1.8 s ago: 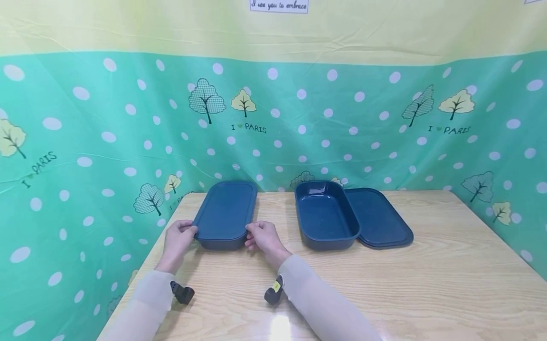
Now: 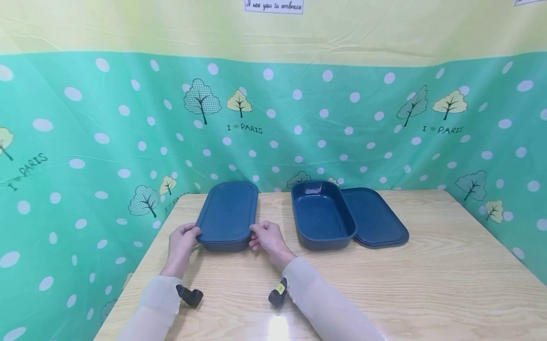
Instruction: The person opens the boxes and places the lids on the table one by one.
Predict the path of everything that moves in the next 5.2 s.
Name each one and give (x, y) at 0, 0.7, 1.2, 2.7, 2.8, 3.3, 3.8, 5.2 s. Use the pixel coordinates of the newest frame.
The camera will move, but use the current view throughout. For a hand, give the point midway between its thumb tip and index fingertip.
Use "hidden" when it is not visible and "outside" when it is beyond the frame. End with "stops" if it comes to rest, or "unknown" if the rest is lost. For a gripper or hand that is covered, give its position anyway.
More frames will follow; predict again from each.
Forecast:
dark blue plastic lid: (228, 210) (232, 210) (235, 210) (243, 210) (242, 210) (246, 210) stops
dark blue plastic box: (225, 244) (228, 245) (232, 245) (241, 245) (240, 245) (243, 245) stops
left hand: (193, 228) (196, 228) (199, 228) (208, 228) (208, 228) (211, 228) (213, 228) (216, 225)
right hand: (248, 230) (252, 230) (256, 230) (265, 230) (265, 230) (268, 229) (270, 230) (269, 225)

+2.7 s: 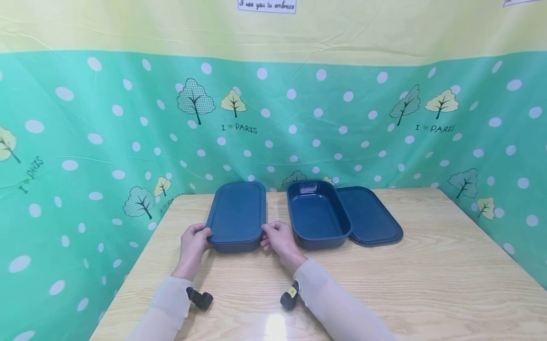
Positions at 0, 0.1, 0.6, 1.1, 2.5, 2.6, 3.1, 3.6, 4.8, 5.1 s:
dark blue plastic lid: (238, 210) (237, 210) (241, 210) (242, 210) (243, 211) (243, 211) (245, 211) stops
dark blue plastic box: (236, 245) (236, 245) (238, 245) (239, 246) (241, 246) (241, 246) (243, 246) (243, 246) stops
left hand: (203, 228) (203, 229) (206, 229) (207, 229) (211, 225) (210, 225) (212, 226) (212, 226) (217, 227) (218, 228)

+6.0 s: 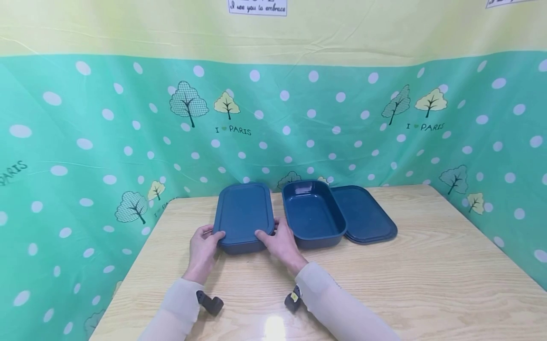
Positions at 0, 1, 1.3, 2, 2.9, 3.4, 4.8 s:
left hand: (215, 230) (215, 229) (215, 227) (214, 228) (213, 229) (213, 229) (231, 230)

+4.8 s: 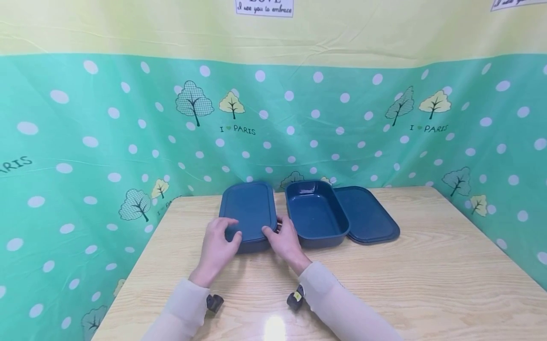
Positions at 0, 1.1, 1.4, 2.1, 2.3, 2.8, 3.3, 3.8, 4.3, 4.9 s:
left hand: (235, 229) (246, 240) stops

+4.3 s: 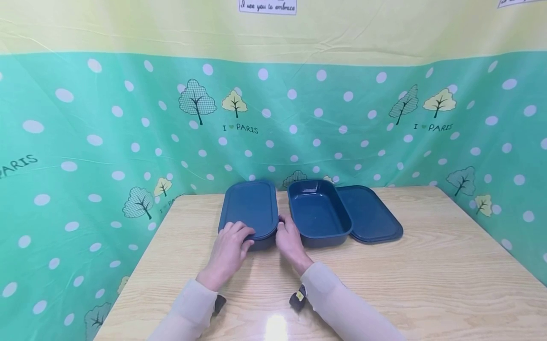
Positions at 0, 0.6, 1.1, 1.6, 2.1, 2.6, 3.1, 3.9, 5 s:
left hand: (250, 239) (248, 238) (247, 238) (247, 237) (247, 237) (247, 236) (246, 235) (244, 232) (241, 228)

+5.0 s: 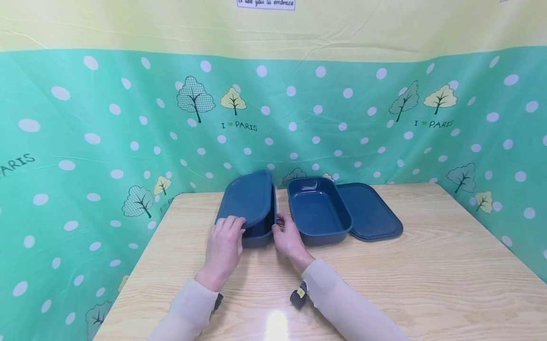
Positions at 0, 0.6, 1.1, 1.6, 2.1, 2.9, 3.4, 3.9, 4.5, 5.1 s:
dark blue plastic lid: (245, 200) (245, 198) (244, 197) (243, 195) (242, 194) (240, 192) (239, 190) (238, 188) (237, 187) (235, 185)
dark blue plastic box: (257, 233) (257, 230) (256, 228) (255, 226) (253, 224) (253, 220) (252, 218) stops
left hand: (240, 226) (239, 224) (237, 223) (235, 221) (233, 220) (230, 218) (227, 217) (224, 216) (221, 214) (217, 213)

